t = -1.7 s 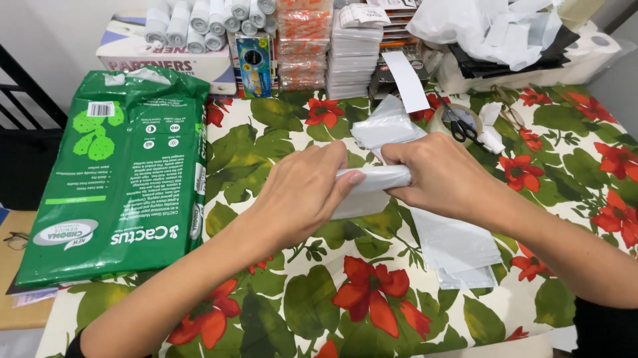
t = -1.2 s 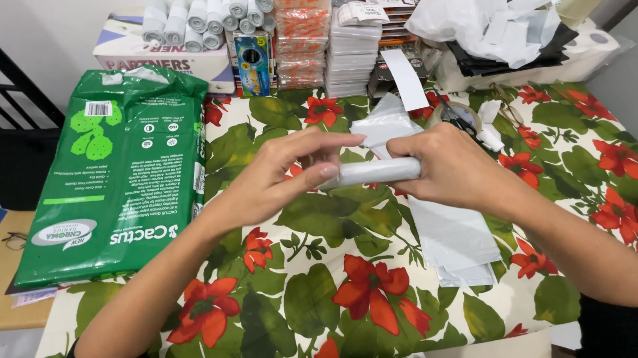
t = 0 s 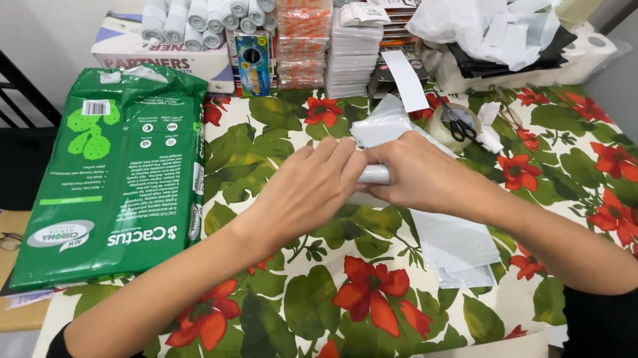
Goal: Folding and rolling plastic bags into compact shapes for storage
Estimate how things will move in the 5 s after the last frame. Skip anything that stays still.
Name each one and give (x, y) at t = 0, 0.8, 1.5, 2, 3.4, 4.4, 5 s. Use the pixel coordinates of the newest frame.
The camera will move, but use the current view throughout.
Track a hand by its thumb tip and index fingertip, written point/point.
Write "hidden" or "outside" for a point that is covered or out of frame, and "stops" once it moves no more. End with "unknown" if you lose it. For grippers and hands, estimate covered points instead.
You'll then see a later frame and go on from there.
white plastic bag: (369, 176) (361, 179) (370, 183) (363, 193) (354, 210) (347, 193) (353, 203)
left hand: (351, 168)/(345, 170) (348, 184)/(345, 172) (339, 167)/(341, 165) (351, 189)/(339, 189) (331, 205)/(330, 205) (339, 200)/(329, 194) (335, 204)/(332, 201)
right hand: (359, 189)/(357, 182) (366, 190)/(369, 168) (373, 188)/(371, 182) (360, 201)/(373, 176) (355, 219)/(359, 205) (347, 198)/(357, 186) (349, 208)/(355, 202)

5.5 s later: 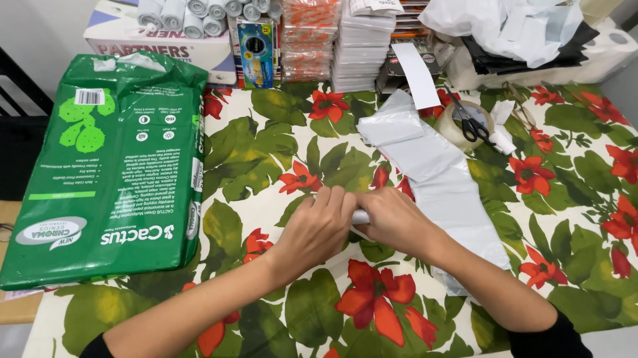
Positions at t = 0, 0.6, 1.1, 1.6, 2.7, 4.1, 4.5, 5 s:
white plastic bag: (359, 217) (349, 209) (364, 214) (371, 217) (382, 228) (327, 175) (324, 180) (325, 182)
left hand: (337, 214)/(338, 213) (329, 213)/(325, 214) (352, 210)/(343, 191) (347, 209)/(331, 202) (369, 216)/(357, 202) (316, 177)/(321, 175) (311, 205)/(315, 194) (314, 218)/(314, 210)
right hand: (358, 225)/(362, 219) (359, 212)/(364, 207) (363, 219)/(367, 208) (424, 190)/(409, 162) (386, 221)/(373, 201) (331, 211)/(321, 204) (334, 213)/(329, 208) (350, 211)/(347, 206)

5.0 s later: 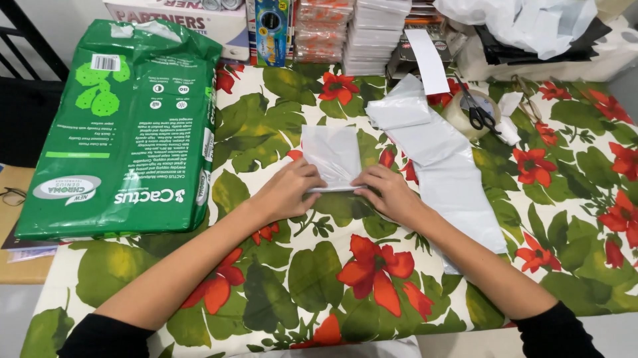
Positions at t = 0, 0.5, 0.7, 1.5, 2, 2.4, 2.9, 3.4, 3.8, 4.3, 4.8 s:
left hand: (319, 196)/(320, 188) (316, 185)/(324, 178) (312, 184)/(326, 183) (318, 182)/(323, 176) (318, 180)/(327, 175) (319, 188)/(324, 178) (318, 178)/(328, 169) (321, 186)/(331, 178) (320, 183)/(329, 178) (323, 182)/(332, 177) (326, 182)/(332, 178)
right hand: (355, 191)/(352, 186) (359, 184)/(363, 177) (359, 181)/(362, 176) (359, 179)/(359, 177) (363, 173)/(362, 169) (360, 172)/(362, 167) (359, 171)/(357, 172) (362, 173)/(362, 169) (355, 181)/(355, 177) (362, 176)/(362, 172) (363, 172)/(364, 169)

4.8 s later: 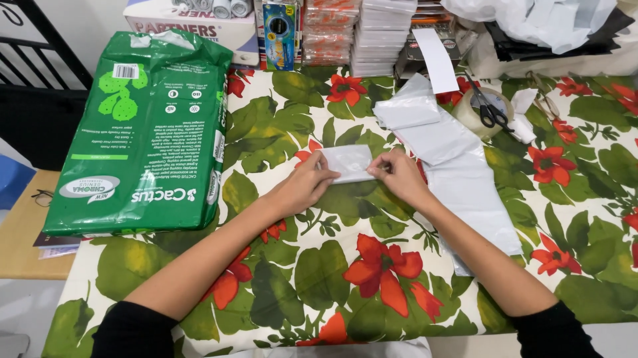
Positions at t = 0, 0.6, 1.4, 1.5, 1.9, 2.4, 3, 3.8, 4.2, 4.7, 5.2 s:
white plastic bag: (348, 164) (346, 164) (350, 165) (348, 164) (351, 163) (352, 166) (351, 170) (355, 172) (341, 176) (346, 187) (351, 194)
left hand: (332, 181)/(339, 177) (332, 187)/(338, 178) (331, 184)/(339, 174) (332, 191)/(338, 174) (329, 178)/(338, 176) (326, 178)/(340, 174) (332, 187)/(339, 178) (331, 181)/(342, 177) (334, 191)/(339, 178) (329, 184)/(330, 182) (341, 202)/(336, 185)
right hand: (370, 171)/(371, 168) (369, 178)/(370, 177) (373, 166)/(375, 163) (371, 167)/(369, 159) (373, 173)/(368, 172) (375, 166)/(373, 164) (372, 177)/(371, 171) (372, 166)/(373, 164) (356, 174)/(353, 169) (346, 202)/(353, 188) (355, 201)/(360, 192)

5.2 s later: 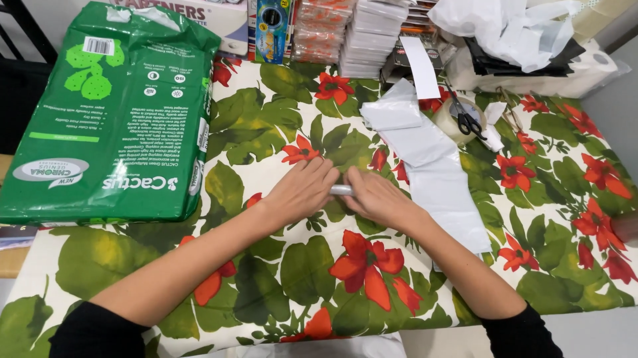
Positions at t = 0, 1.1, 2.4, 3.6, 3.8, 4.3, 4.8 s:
white plastic bag: (341, 190) (332, 191) (350, 164) (342, 158) (341, 160) (346, 169) (360, 178)
left hand: (330, 198)/(326, 180) (326, 204)/(327, 194) (338, 142)/(338, 124) (322, 124)/(321, 105) (324, 125)/(324, 106) (333, 133)/(333, 113) (351, 165)/(357, 145)
right hand: (345, 197)/(351, 188) (345, 197)/(344, 197) (357, 185)/(345, 187) (363, 208)/(354, 167) (356, 206)/(347, 182) (366, 212)/(368, 145) (356, 195)/(355, 186)

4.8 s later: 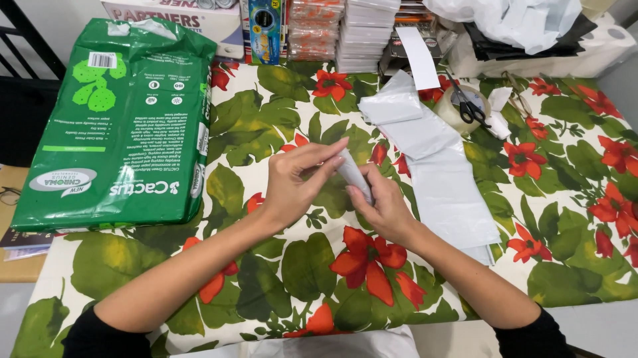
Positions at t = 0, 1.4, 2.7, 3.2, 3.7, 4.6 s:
white plastic bag: (352, 174) (345, 186) (359, 183) (427, 123) (456, 114) (431, 136)
white plastic bag: (448, 187) (448, 187) (448, 187) (448, 187) (461, 198) (353, 24)
left hand: (340, 161)/(345, 141) (327, 185)/(331, 186) (338, 176)/(342, 171) (398, 163)/(400, 160) (447, 199)/(444, 195) outside
right hand: (351, 191)/(350, 182) (359, 173)/(343, 165) (366, 185)/(363, 176) (433, 123)/(435, 118) (462, 117)/(464, 112) (438, 133)/(435, 134)

